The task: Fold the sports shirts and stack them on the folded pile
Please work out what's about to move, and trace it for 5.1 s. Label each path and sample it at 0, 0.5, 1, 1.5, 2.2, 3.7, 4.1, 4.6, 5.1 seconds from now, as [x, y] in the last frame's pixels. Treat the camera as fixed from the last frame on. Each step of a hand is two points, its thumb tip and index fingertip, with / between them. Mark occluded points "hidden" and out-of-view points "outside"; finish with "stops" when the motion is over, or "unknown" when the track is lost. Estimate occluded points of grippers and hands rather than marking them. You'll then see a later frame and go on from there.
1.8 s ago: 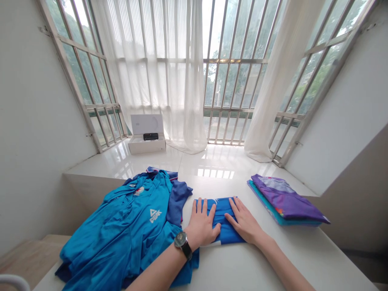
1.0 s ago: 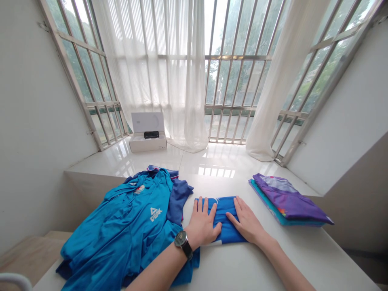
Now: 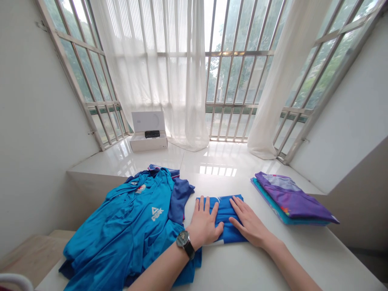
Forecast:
royal blue marathon shirt: [226, 218] [226, 219] [225, 218] [224, 221] [244, 269] outside [329, 253] [324, 193] [309, 182]
right hand: [228, 219]/[229, 201] [229, 214]/[230, 198] [228, 213]/[231, 198] [228, 213]/[232, 199] outside/[260, 275] outside [302, 273]/[283, 253] [323, 223]/[318, 223] [319, 205]/[327, 209]

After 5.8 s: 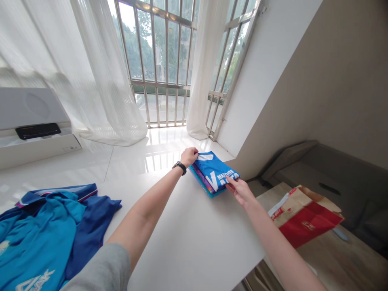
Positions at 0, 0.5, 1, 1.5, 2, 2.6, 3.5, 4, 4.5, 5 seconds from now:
royal blue marathon shirt: [214, 171] [210, 174] [207, 180] stops
turquoise Dalian marathon shirt: [36, 247] [36, 247] [36, 247] [36, 247] [36, 247] outside outside [107, 253] [97, 269] [96, 274]
left hand: [197, 154]/[198, 153] [187, 175]/[188, 166] [94, 242]/[92, 219] [92, 221]/[85, 221] [115, 226]/[118, 228] [86, 224]/[94, 217] outside [105, 260]/[112, 235] [78, 244]/[86, 231] [102, 237]/[105, 241]
right hand: [223, 176]/[227, 176] [218, 169]/[227, 162] [202, 168]/[209, 160] [180, 177]/[185, 163] [127, 238]/[124, 212] [135, 230]/[128, 218] [114, 246]/[116, 248] [178, 177]/[174, 180] [171, 180]/[172, 179] [168, 185]/[174, 185]

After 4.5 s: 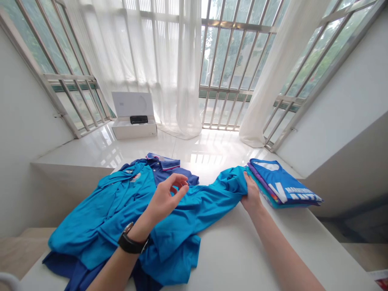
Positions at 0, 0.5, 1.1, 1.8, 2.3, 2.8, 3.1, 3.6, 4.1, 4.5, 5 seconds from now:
turquoise Dalian marathon shirt: [185, 214] [187, 216] [186, 211] [191, 213] [197, 238] [198, 234] [198, 231] [192, 226] [191, 235] [188, 230] [192, 236]
left hand: [190, 188]/[189, 183] [195, 192]/[193, 197] [215, 227]/[213, 215] [208, 248]/[219, 222] [207, 228]/[215, 210] [211, 218]/[215, 221] [207, 223]/[201, 204] [194, 198]/[188, 195] [195, 234]/[203, 203] [194, 190]/[191, 197] [208, 213]/[212, 198]
right hand: [242, 171]/[240, 172] [236, 176]/[239, 178] [237, 181]/[240, 183] [229, 202]/[238, 206] [238, 231]/[238, 222] [235, 209]/[238, 208] [234, 190]/[240, 195] [235, 177]/[236, 182] [220, 189]/[218, 189] [204, 211]/[207, 194] [210, 211]/[203, 204]

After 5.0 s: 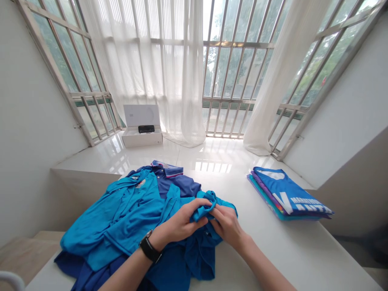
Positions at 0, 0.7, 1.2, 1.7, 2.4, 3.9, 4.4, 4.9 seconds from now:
turquoise Dalian marathon shirt: [191, 242] [197, 244] [194, 231] [196, 240] [196, 243] [193, 237] [219, 285] outside
left hand: [207, 219]/[211, 205] [206, 223]/[199, 222] [148, 186]/[164, 202] [195, 217]/[193, 211] [188, 193]/[172, 205] [177, 216]/[183, 191] [179, 278]/[188, 273] [122, 188]/[137, 169]
right hand: [210, 219]/[203, 211] [221, 204]/[219, 206] [219, 210]/[224, 213] [231, 186]/[231, 191] [233, 193]/[231, 200] [224, 191]/[221, 192] [255, 206]/[245, 200] unknown

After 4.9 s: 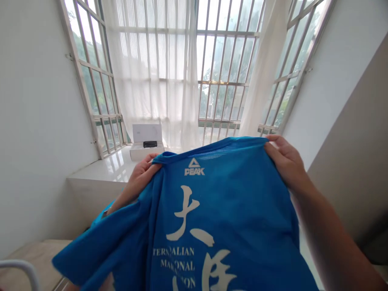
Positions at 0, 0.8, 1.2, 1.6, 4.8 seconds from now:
turquoise Dalian marathon shirt: [206, 230] [202, 216] [199, 229] [201, 225] hidden
left hand: [161, 165]/[163, 161] [163, 158]/[164, 155] [180, 198]/[176, 189] [179, 194]/[175, 186] unknown

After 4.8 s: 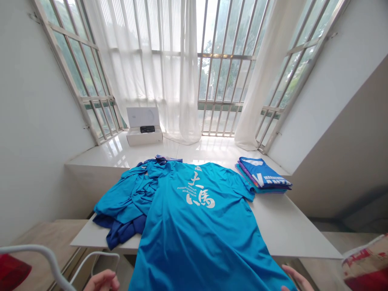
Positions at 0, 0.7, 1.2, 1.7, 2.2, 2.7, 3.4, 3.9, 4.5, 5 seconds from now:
turquoise Dalian marathon shirt: hidden hidden [202, 212] [197, 211] [195, 209] [197, 209] [196, 211] [199, 204] stops

